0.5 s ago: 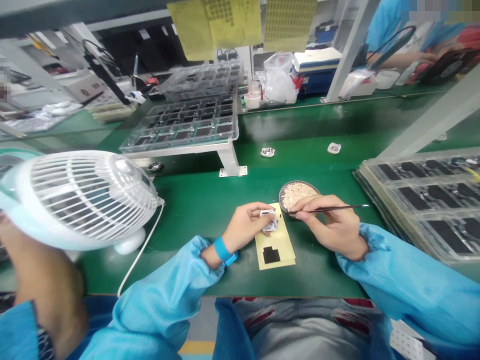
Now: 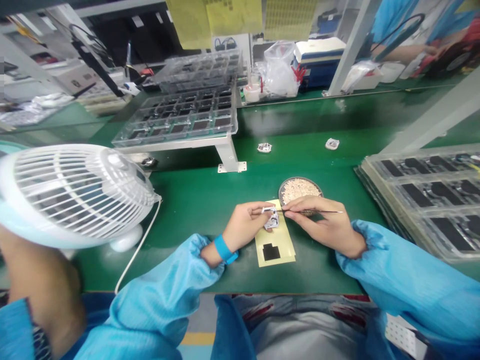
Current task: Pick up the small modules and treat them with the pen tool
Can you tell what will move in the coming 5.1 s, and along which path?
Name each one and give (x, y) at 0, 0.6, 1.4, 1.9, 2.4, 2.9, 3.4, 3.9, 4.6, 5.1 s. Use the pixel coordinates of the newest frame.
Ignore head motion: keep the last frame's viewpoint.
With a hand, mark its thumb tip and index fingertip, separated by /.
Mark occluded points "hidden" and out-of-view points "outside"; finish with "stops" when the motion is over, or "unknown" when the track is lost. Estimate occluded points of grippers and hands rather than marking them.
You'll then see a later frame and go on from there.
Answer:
black pen tool: (313, 211) (307, 213) (310, 213) (317, 203) outside (422, 168) (299, 188) (290, 194) stops
small white module: (271, 217) (270, 218) (271, 216) (273, 209) (271, 211) (273, 217) (266, 213) (270, 206) stops
small circuit board: hidden hidden hidden hidden hidden hidden (280, 202) (273, 202) stops
left hand: (275, 214)/(276, 207) (275, 213)/(275, 207) (276, 217)/(276, 204) (273, 206)/(271, 197) (277, 213)/(268, 194) (277, 208)/(274, 204) (264, 197)/(270, 199) (268, 212)/(272, 192) (273, 212)/(271, 191) (276, 215)/(272, 192)
right hand: (290, 217)/(292, 213) (289, 218)/(287, 215) (289, 220)/(288, 215) (298, 211)/(299, 211) outside (477, 147)/(479, 139) (286, 202)/(286, 198) (277, 209)/(279, 214) (276, 205)/(281, 214) (275, 208)/(279, 196)

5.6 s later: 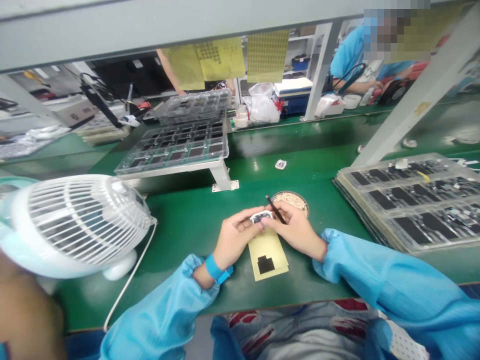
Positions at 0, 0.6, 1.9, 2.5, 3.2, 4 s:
black pen tool: (275, 209) (275, 209) (273, 212) (297, 190) (277, 230) (284, 221)
small white module: (261, 217) (263, 220) (265, 211) (254, 193) (241, 173) (241, 173)
small white module: (281, 164) (281, 164) (281, 164) (271, 165) (250, 227) (249, 233)
left hand: (265, 226)/(264, 209) (267, 226)/(266, 217) (264, 212)/(268, 202) (275, 169)/(268, 163) (260, 221)/(262, 217) (260, 234)/(267, 225)
right hand: (262, 222)/(266, 213) (257, 221)/(269, 221) (275, 213)/(272, 212) (293, 192)/(296, 199) (269, 243)/(267, 241) (272, 228)/(267, 227)

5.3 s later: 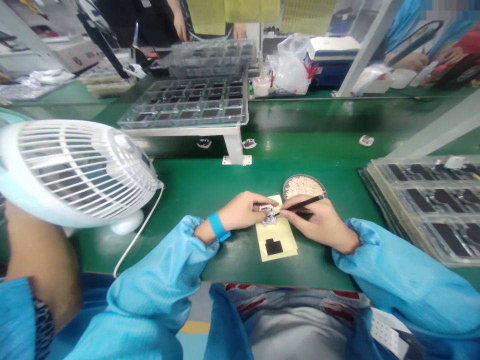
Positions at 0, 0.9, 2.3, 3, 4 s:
black pen tool: (301, 204) outside (308, 188) (301, 200) (303, 191)
small white module: (268, 214) (278, 202) (278, 204) (280, 204) (284, 198)
left hand: (265, 214)/(277, 206) (278, 202)/(275, 191) (278, 197)/(281, 196) (277, 195)/(280, 192) (284, 210)/(282, 189)
right hand: (285, 214)/(282, 210) (477, 153)/outside (293, 202)/(291, 203) (284, 213)/(284, 214) (286, 200)/(294, 213)

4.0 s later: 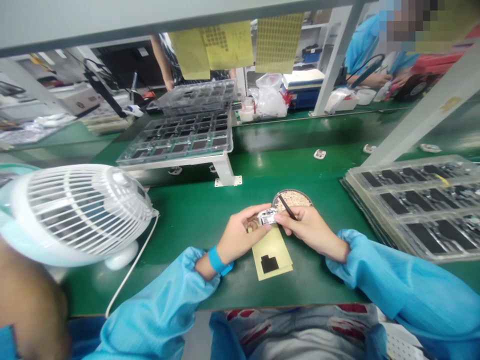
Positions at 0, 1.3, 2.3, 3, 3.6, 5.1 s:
black pen tool: (287, 207) (280, 205) (295, 200) (298, 196) (305, 191) (301, 224)
small white module: (268, 216) (270, 217) (279, 217) (284, 193) hidden (330, 155)
small white module: (369, 149) (369, 149) (369, 149) (369, 149) (317, 151) (260, 226)
small circuit board: (268, 216) (267, 216) (269, 217) (270, 193) hidden hidden
left hand: (272, 227)/(270, 206) (271, 223)/(272, 212) (270, 219)/(272, 207) (272, 193)/(271, 184) (309, 160)/(300, 155) (267, 227)/(261, 220)
right hand: (273, 217)/(283, 228) (264, 221)/(272, 217) (292, 206)/(284, 202) (297, 202)/(293, 201) (299, 198)/(303, 209) (284, 230)/(281, 226)

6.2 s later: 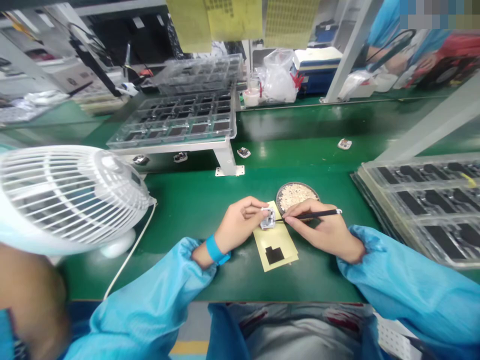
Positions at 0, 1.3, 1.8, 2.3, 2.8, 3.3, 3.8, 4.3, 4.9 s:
black pen tool: (311, 215) outside (439, 172) (334, 195) (305, 190) (310, 194) (309, 192) (308, 195) (319, 184)
small white module: (267, 218) (290, 239) (244, 234) (280, 213) (296, 241) (313, 239) (302, 233) (299, 237) (306, 212)
small circuit board: hidden hidden hidden (311, 209) (291, 203) (289, 195) (292, 207) (289, 204) (293, 193)
left hand: (272, 212)/(267, 210) (271, 209)/(266, 199) (268, 209)/(264, 202) (287, 185)/(282, 185) (288, 197)/(285, 203) (287, 197)/(280, 203) (288, 210)/(287, 213) (287, 208)/(281, 213) (280, 197)/(278, 189)
right hand: (289, 222)/(290, 217) outside unknown

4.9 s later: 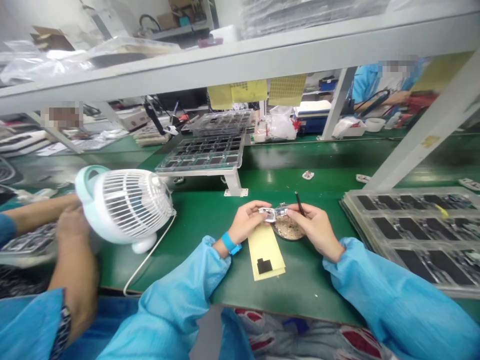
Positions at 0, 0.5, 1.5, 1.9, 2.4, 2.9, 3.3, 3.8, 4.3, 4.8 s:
black pen tool: (300, 205) (295, 210) (294, 208) (295, 209) (287, 211) (290, 209) (289, 209) (295, 214) (292, 221) (286, 221)
small white module: (268, 214) (273, 213) (276, 213) (275, 213) (276, 216) (274, 216) (274, 216) (274, 221) stops
small circuit board: (281, 211) (274, 214) (276, 213) (275, 213) (276, 216) (274, 216) (274, 216) (274, 221) hidden hidden
left hand: (270, 213)/(271, 207) (267, 213)/(272, 204) (278, 222)/(276, 206) (278, 222)/(275, 207) (279, 222)/(277, 210) (279, 222)/(277, 216) (277, 220)/(277, 214) (276, 222)/(278, 219) stops
right hand: (287, 211)/(285, 208) (282, 216)/(282, 221) (283, 215)/(284, 222) (282, 216)/(283, 213) (277, 216)/(277, 217) (276, 215)/(281, 220) (277, 216)/(278, 212) (288, 220)/(285, 216) (285, 224)/(279, 220) (284, 224)/(279, 220)

